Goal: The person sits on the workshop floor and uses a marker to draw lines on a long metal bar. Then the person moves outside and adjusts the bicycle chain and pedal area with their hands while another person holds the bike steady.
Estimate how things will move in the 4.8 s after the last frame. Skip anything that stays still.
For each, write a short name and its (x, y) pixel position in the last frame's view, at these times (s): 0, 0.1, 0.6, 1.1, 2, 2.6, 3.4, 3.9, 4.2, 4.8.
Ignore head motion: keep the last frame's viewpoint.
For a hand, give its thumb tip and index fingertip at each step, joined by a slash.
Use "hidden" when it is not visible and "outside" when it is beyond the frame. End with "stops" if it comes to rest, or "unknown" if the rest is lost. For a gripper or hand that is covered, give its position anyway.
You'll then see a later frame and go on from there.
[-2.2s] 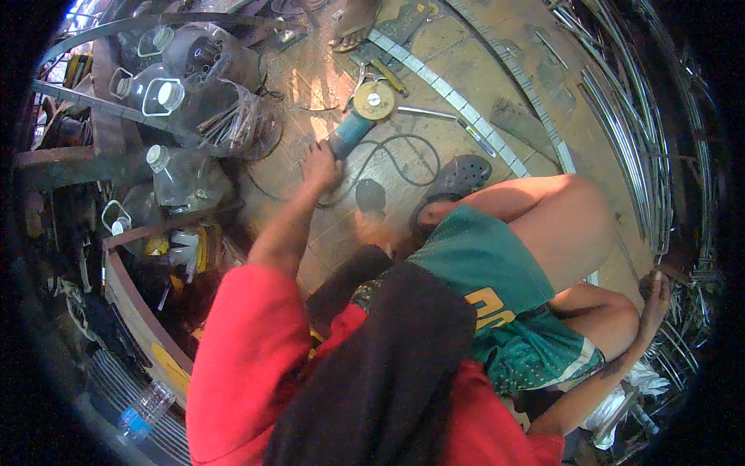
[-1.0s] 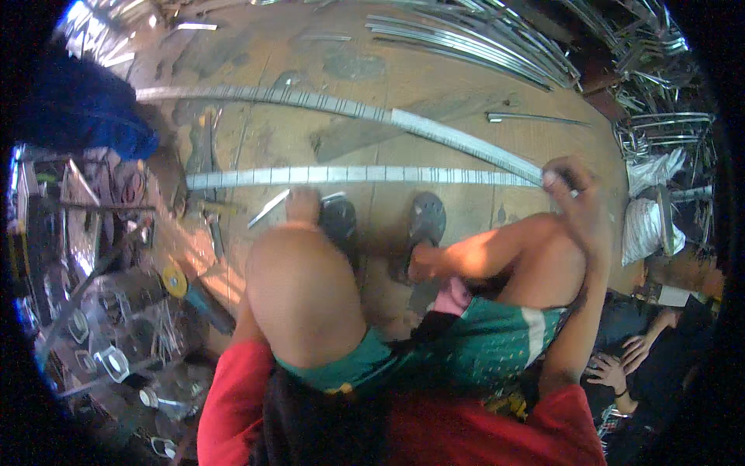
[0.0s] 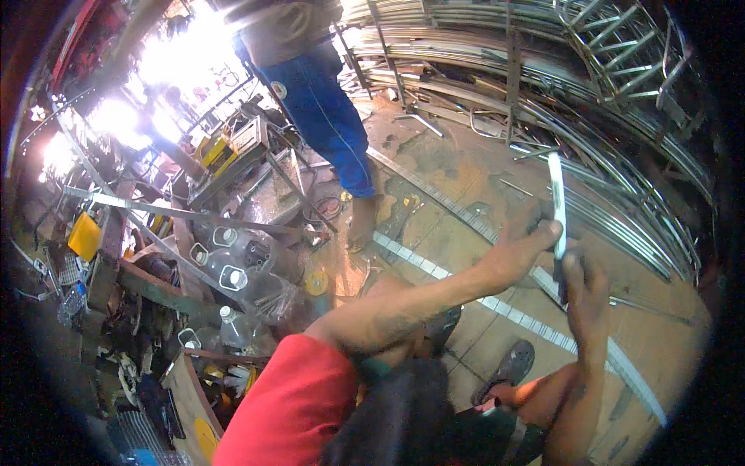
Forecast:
white marker with black cap: (559, 221) (561, 222) (546, 279) (542, 239) (526, 226) (544, 286) (492, 274) (557, 303) (491, 264) (452, 247)
left hand: (559, 223)/(559, 215) (562, 215)/(562, 214) (568, 307)/(573, 288) (545, 210)/(543, 237) (535, 232)/(540, 203) (547, 284)/(558, 277) (553, 299)/(561, 284) (540, 291)/(558, 279) (506, 279)/(494, 253) (466, 252)/(457, 230)
right hand: (572, 245)/(567, 249) (573, 257)/(566, 270) (605, 270)/(583, 282) (572, 286)/(585, 279) (603, 301)/(595, 295) (581, 305)/(582, 294) (580, 306)/(581, 306) (576, 303)/(571, 300) (571, 303)/(582, 306) (539, 346)/(552, 330)

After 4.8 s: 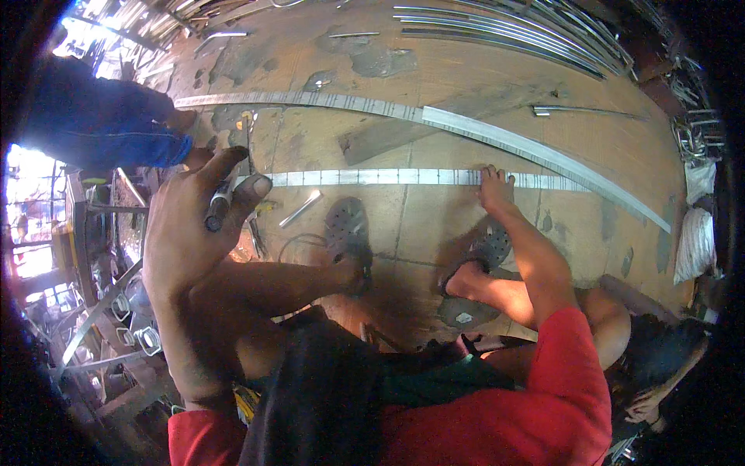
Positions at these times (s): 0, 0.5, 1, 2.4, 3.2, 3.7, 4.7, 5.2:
white marker with black cap: (223, 200) (190, 175) (149, 158) (406, 201) hidden hidden (280, 171) (137, 173)
long flat metal bar with black marks: (402, 177) (390, 188) (409, 185) (439, 150) (431, 159) (473, 98) (319, 109) (198, 112)
left hand: (259, 184)/(238, 156) (221, 153)/(211, 150) (178, 113)/(194, 122) (399, 206)/(400, 200) (366, 245)/(362, 238) (380, 265)/(377, 260) (286, 142)/(297, 151) (138, 159)/(161, 164)
right hand: (479, 193)/(484, 169) (483, 204)/(485, 183) (487, 192)/(491, 184) (603, 115)/(622, 141) (623, 122)/(648, 156) (577, 35)/(613, 74) (589, 64)/(605, 78) (499, 13)/(525, 32)

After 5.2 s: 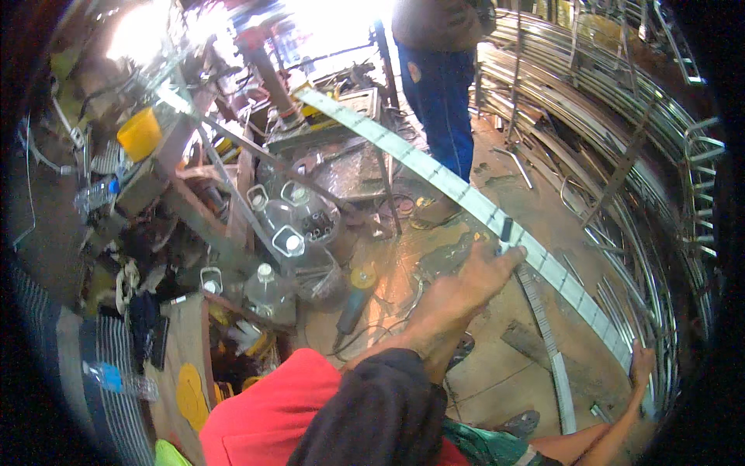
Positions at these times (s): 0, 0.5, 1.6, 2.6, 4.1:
white marker with black cap: (503, 241) (422, 269) hidden (531, 379) (515, 364)
long flat metal bar with black marks: (512, 233) (492, 291) (504, 367) (537, 391) (533, 388)
small metal guide piece: hidden hidden hidden (575, 411) (539, 392)
left hand: (520, 247)/(515, 260) (441, 271)/(441, 275) (382, 290)/(378, 292) (533, 382)/(536, 372) (521, 369)/(522, 354)
right hand: (638, 341)/(637, 360) (629, 358)/(632, 379) (585, 395)/(591, 394) (526, 405)/(556, 383) (525, 404)/(548, 380)

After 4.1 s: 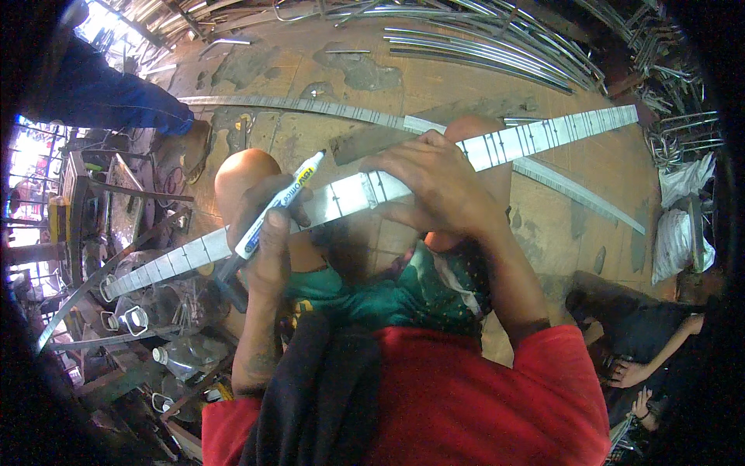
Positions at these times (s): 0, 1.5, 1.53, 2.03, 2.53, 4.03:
white marker with black cap: (277, 209) (294, 241) (296, 242) (302, 229) (285, 228) (231, 244)
long flat metal bar with black marks: (363, 191) (357, 194) (356, 194) (361, 192) (358, 193) (342, 198)
small metal guide piece: (377, 186) (369, 189) (369, 190) (368, 189) (371, 188) (390, 164)
left hand: (276, 211)/(286, 185) (327, 214)/(316, 200) (329, 213)/(319, 200) (336, 198)/(326, 196) (319, 198)/(313, 195) (236, 224)/(245, 217)
right hand: (381, 212)/(367, 165) (384, 211)/(367, 163) (384, 211)/(367, 163) (386, 211)/(369, 163) (388, 208)/(369, 162) (390, 198)/(377, 144)

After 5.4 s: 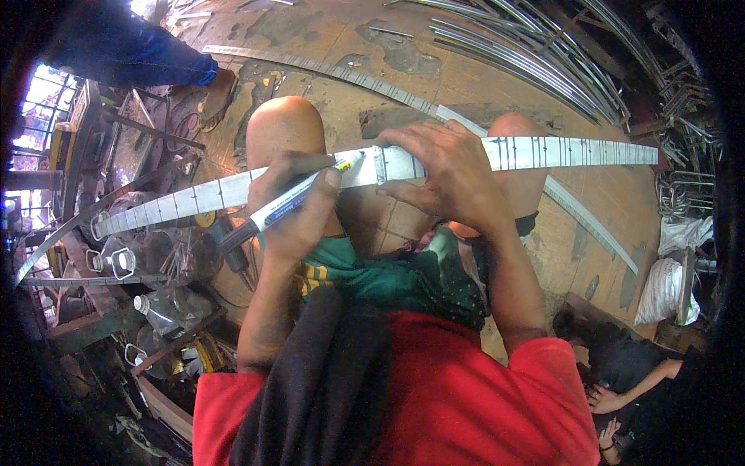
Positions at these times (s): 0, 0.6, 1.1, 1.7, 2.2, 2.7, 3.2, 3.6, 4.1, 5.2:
white marker with black cap: (293, 198) (302, 205) (282, 196) (289, 192) (278, 208) (240, 204) (255, 199) (262, 194) (259, 202) (252, 200)
long flat metal bar with black marks: (370, 167) (369, 167) (361, 165) (361, 166) (358, 165) (338, 169) (334, 171) (337, 170) (333, 171) (322, 173)
small metal guide piece: (381, 164) (380, 165) (368, 164) (368, 164) (369, 165) (334, 170) (336, 169) (338, 170) (337, 169) (326, 171)
left hand: (333, 171)/(327, 162) (350, 184)/(343, 177) (320, 169)/(317, 165) (329, 162)/(325, 157) (319, 192)/(316, 184) (266, 180)/(270, 174) (290, 173)/(288, 167) (297, 171)/(295, 162) (299, 185)/(297, 179) (287, 181)/(285, 174)
right hand: (393, 186)/(388, 139) (393, 185)/(385, 138) (382, 186)/(374, 139) (385, 183)/(375, 139) (382, 185)/(374, 138) (348, 193)/(339, 144) (348, 191)/(339, 144) (349, 191)/(340, 145) (349, 193)/(341, 144) (337, 192)/(327, 145)

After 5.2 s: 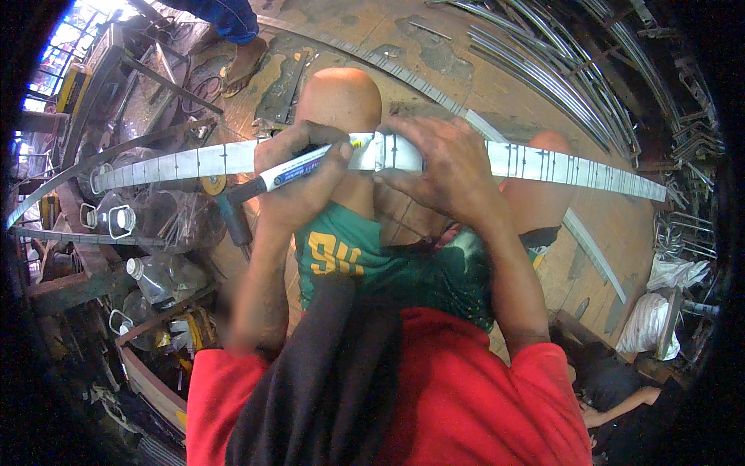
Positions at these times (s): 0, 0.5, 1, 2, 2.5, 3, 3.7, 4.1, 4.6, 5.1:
white marker with black cap: (299, 168) (241, 175) (245, 177) (256, 171) (265, 175) (270, 187) (254, 176) (262, 170) (259, 182) (210, 179)
long flat metal bar with black marks: (375, 153) (354, 152) (347, 152) (358, 156) (347, 156) (342, 155) (335, 154) (335, 154) (333, 152) (317, 151)
small metal guide piece: (380, 151) (347, 152) (351, 153) (349, 155) (353, 155) (352, 154) (341, 153) (340, 153) (340, 153) (307, 152)
left hand: (343, 153)/(340, 146) (274, 148)/(278, 144) (282, 154)/(283, 148) (291, 148)/(293, 145) (304, 154)/(303, 147) (313, 170)/(308, 163) (290, 154)/(290, 148) (299, 146)/(299, 141) (303, 169)/(298, 165) (236, 155)/(242, 148)
right hand: (386, 175)/(386, 126) (357, 172)/(356, 128) (362, 176)/(362, 134) (358, 177)/(359, 132) (363, 179)/(364, 133) (365, 179)/(363, 132) (352, 175)/(350, 130) (353, 179)/(349, 131) (352, 176)/(351, 130) (318, 175)/(317, 130)

